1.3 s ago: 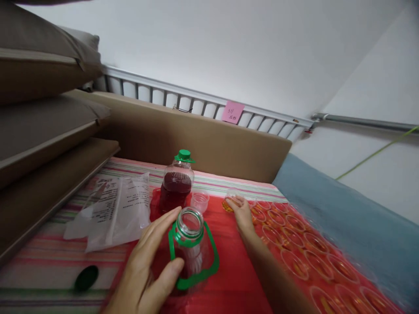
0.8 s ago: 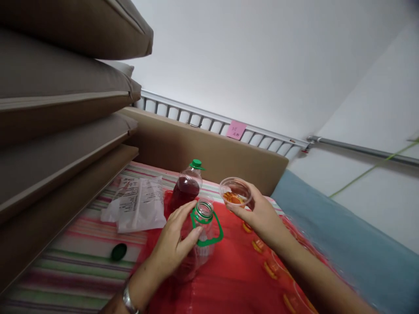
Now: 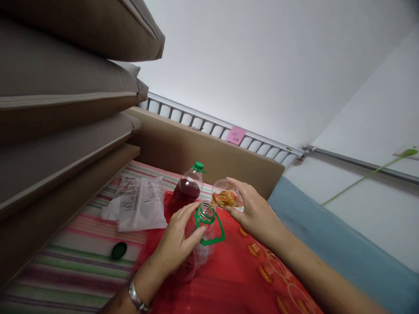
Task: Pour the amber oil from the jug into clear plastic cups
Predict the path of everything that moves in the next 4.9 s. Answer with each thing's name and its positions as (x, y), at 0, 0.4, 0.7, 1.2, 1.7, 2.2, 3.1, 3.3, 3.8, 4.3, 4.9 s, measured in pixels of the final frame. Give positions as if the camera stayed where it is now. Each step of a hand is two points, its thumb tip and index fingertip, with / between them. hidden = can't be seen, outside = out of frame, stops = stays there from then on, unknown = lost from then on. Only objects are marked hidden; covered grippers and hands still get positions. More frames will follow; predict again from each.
clear plastic cup: (227, 195) (227, 193) (225, 193) (226, 189) (212, 197) (210, 203) (210, 203) hidden hidden hidden hidden
clear plastic cup: (299, 294) (299, 294) (299, 294) (299, 294) (299, 294) (299, 294) (305, 292) (306, 291) (244, 205) (228, 198) (227, 194)
right hand: (229, 202)/(223, 180) (233, 200)/(224, 176) (234, 200)/(220, 176) (223, 197)/(224, 179) (208, 193)/(215, 190) (236, 242)/(239, 235) unknown

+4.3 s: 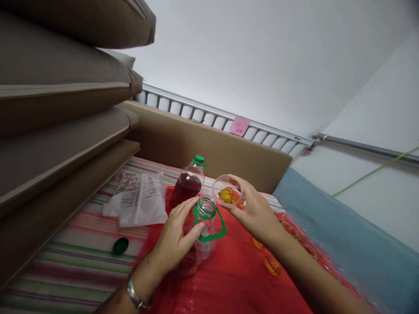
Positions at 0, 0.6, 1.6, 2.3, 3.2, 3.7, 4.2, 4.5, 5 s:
clear plastic cup: (228, 193) (227, 188) (218, 191) (210, 193) (210, 197) stops
clear plastic cup: (282, 261) (282, 261) (282, 261) (282, 261) (286, 264) (294, 257) (247, 200) (232, 194) (229, 192)
right hand: (225, 199)/(224, 177) (232, 196)/(223, 172) (227, 195)/(214, 174) (207, 190)/(213, 185) (278, 257)/(292, 260) (283, 252)/(293, 253) (237, 208)/(243, 186) (224, 203)/(228, 181) (228, 201)/(223, 177)

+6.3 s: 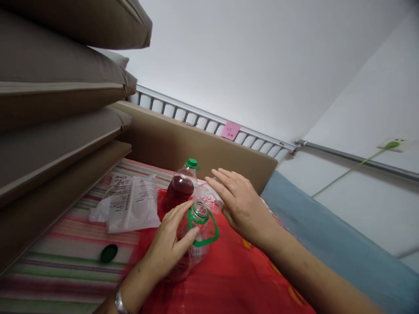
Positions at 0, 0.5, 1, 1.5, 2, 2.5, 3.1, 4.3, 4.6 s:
clear plastic cup: (211, 194) (223, 212) (213, 212) stops
clear plastic cup: (253, 238) (253, 238) (253, 238) (254, 237) (269, 234) (239, 201) (217, 197) (213, 194) (201, 201)
left hand: (196, 227)/(195, 203) (192, 223)/(192, 202) (187, 226)/(188, 202) (184, 226)/(181, 204) (191, 225)/(192, 203) (195, 228)/(196, 203) stops
right hand: (226, 196)/(206, 180) (217, 210)/(223, 205) (216, 220)/(220, 217) (251, 235)/(261, 237) (259, 230)/(268, 230) (230, 211)/(234, 191) (217, 204)/(214, 184) (227, 197)/(214, 177) (221, 198)/(202, 182)

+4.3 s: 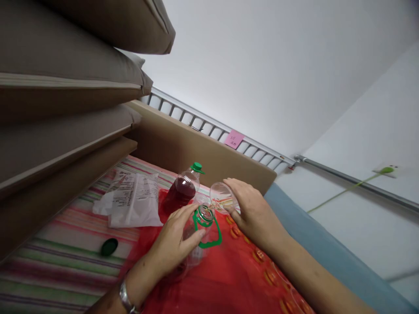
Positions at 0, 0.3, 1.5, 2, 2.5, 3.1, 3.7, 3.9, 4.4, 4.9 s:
clear plastic cup: (224, 198) (214, 203) (219, 213) (220, 212) (220, 212) hidden hidden hidden hidden hidden
clear plastic cup: (241, 228) (241, 228) (241, 228) (241, 228) (248, 230) (242, 206) (226, 204) (225, 204) (226, 201) (227, 198)
left hand: (202, 229)/(201, 206) (202, 230)/(201, 205) (198, 226)/(200, 207) (189, 226)/(192, 206) (192, 228)/(196, 206) (200, 229)/(199, 206) stops
right hand: (233, 203)/(222, 183) (228, 203)/(211, 186) (212, 215)/(219, 211) (240, 230)/(246, 231) (242, 226)/(248, 227) (233, 211)/(237, 195) (220, 213)/(222, 192) (221, 212)/(220, 192) (226, 209)/(221, 190) (232, 206)/(221, 187)

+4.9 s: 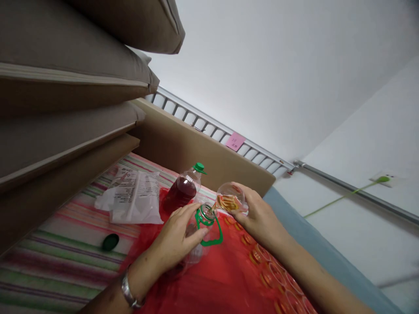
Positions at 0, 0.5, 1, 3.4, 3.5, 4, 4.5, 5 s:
clear plastic cup: (231, 199) (228, 198) (220, 201) (214, 213) (214, 213) hidden hidden hidden
clear plastic cup: hidden hidden hidden (238, 216) (240, 214) (241, 208) (229, 203) (228, 202)
right hand: (236, 207)/(225, 188) (236, 207)/(223, 184) (233, 206)/(217, 185) (234, 212)/(240, 214) (237, 210)/(243, 210) (234, 214)/(237, 198) (225, 210)/(227, 192) (231, 208)/(225, 189)

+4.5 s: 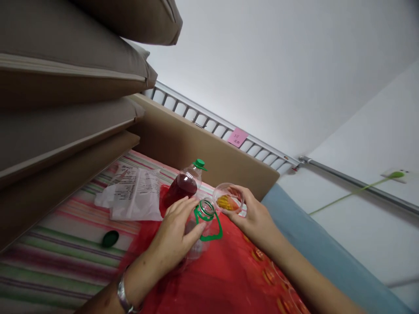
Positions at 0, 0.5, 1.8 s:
clear plastic cup: (228, 200) (228, 198) (216, 198)
right hand: (225, 207)/(227, 189) (231, 205)/(225, 185) (227, 200)/(216, 183)

